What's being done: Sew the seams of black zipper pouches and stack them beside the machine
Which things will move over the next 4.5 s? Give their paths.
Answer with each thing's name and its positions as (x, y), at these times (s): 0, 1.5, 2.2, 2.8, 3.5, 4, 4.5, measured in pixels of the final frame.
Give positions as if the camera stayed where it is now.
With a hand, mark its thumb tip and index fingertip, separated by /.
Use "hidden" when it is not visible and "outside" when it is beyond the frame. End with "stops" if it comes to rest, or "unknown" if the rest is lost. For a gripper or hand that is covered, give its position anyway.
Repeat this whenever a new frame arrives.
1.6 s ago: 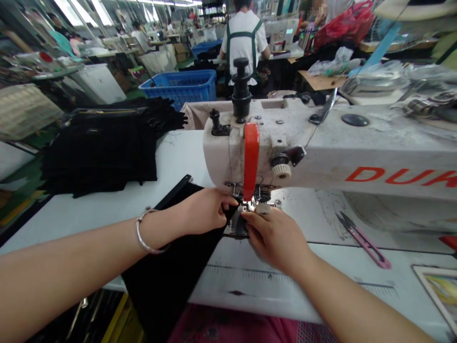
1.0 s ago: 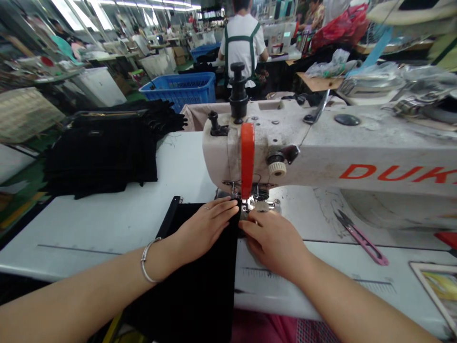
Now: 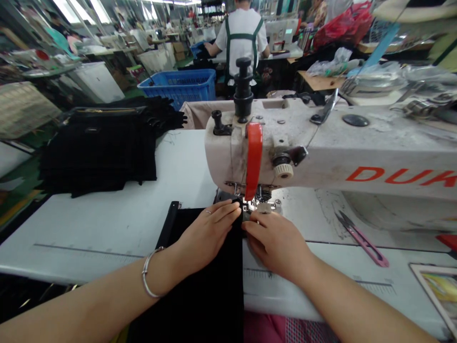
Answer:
black zipper pouch: (201, 282) (203, 268) (202, 264) (202, 264) (204, 264) (201, 253) (204, 226)
left hand: (229, 225)/(242, 213) (239, 287)/(247, 230) (220, 342)/(240, 338) outside outside (218, 308)/(247, 286) (226, 300)/(241, 296)
right hand: (253, 233)/(244, 231) (251, 262)/(239, 256) (240, 335)/outside outside outside (239, 334)/(231, 341) (244, 300)/(236, 294)

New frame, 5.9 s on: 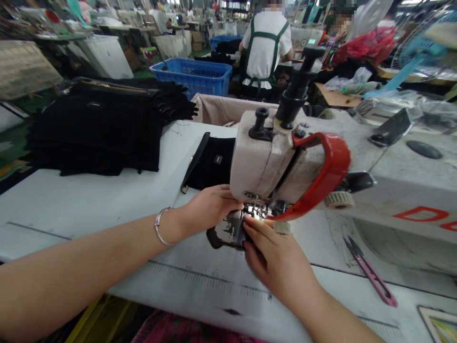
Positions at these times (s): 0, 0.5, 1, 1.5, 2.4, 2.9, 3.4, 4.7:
black zipper pouch: (218, 170) (218, 169) (182, 199) (189, 280) (190, 246) (194, 220) (203, 189) (203, 183)
right hand: (252, 243)/(243, 225) (252, 240)/(242, 226) (251, 241)/(242, 226) (252, 245)/(241, 239) (264, 304)/(256, 318) (259, 277)/(240, 263) (262, 245)/(244, 228) (256, 232)/(250, 232)

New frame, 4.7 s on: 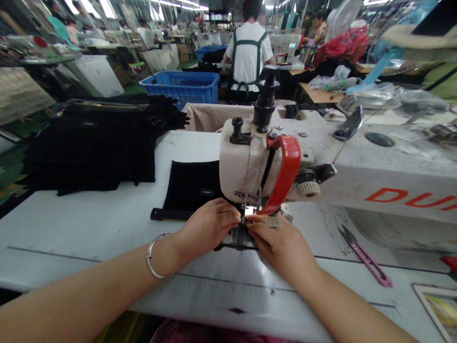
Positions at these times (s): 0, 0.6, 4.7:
black zipper pouch: (93, 142) (93, 142) (39, 133)
left hand: (240, 221)/(242, 224) (239, 213)/(242, 213) (102, 157)/(103, 146)

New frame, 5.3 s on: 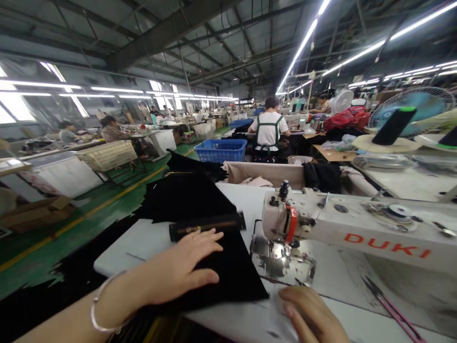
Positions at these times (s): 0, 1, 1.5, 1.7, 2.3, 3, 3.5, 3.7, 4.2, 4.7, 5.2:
black zipper pouch: (207, 267) (241, 330) (235, 305) (242, 323) (239, 338) outside outside outside (198, 340) (225, 261) (234, 265)
left hand: (213, 266)/(220, 245) (226, 285)/(226, 270) (208, 265)/(203, 253) (229, 287)/(223, 268) (241, 297)/(241, 286) (248, 301)/(249, 302) (249, 302)/(250, 301) (249, 298)/(247, 298) (246, 289)/(241, 292) (259, 235)/(259, 231) (264, 260)/(273, 254)

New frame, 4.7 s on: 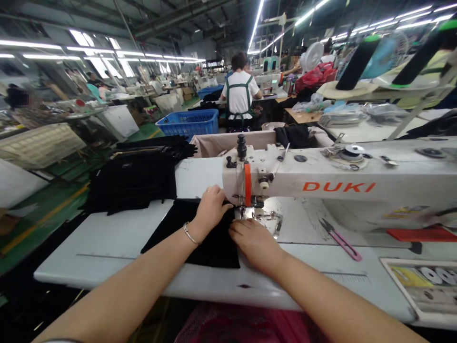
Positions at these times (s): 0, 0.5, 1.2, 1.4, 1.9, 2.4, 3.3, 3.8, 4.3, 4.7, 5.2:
black zipper pouch: (196, 236) (205, 238) (206, 235) (206, 235) (206, 233) (208, 232) (210, 233) (209, 232) (209, 233) (209, 233) (208, 223)
left hand: (231, 205)/(230, 201) (236, 226)/(245, 219) (237, 224)/(245, 218) (237, 226)/(245, 218) (222, 265)/(243, 248) (222, 246)/(231, 232) (233, 261)/(247, 250) (237, 270)/(251, 260) (237, 279)/(250, 276) (239, 281)/(252, 279) (238, 264)/(245, 265)
right hand: (237, 239)/(229, 236) (251, 244)/(238, 238) (250, 245)/(238, 239) (249, 246)/(237, 240) (266, 224)/(267, 223) (253, 287)/(250, 274) (250, 284)/(244, 282) (256, 289)/(248, 286) (263, 290)/(254, 292) (261, 287)/(251, 279) (251, 276)/(243, 269)

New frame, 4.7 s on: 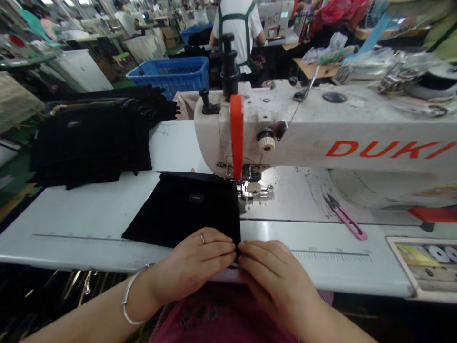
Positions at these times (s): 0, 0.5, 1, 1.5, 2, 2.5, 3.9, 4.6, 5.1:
black zipper pouch: (189, 212) (189, 199) (190, 178) (193, 160) (190, 159) (177, 249) (195, 254) (193, 245) (195, 245)
left hand: (225, 264)/(240, 261) (224, 245)/(233, 246) (225, 214)/(234, 215) (229, 187)/(233, 188) (223, 185)/(233, 183) unknown
right hand: (250, 270)/(239, 261) (240, 259)/(230, 250) (241, 228)/(233, 221) (242, 213)/(236, 202) (242, 210)/(234, 203) (244, 213)/(231, 205) (243, 219)/(231, 212) (225, 307)/(220, 314) (222, 340)/outside

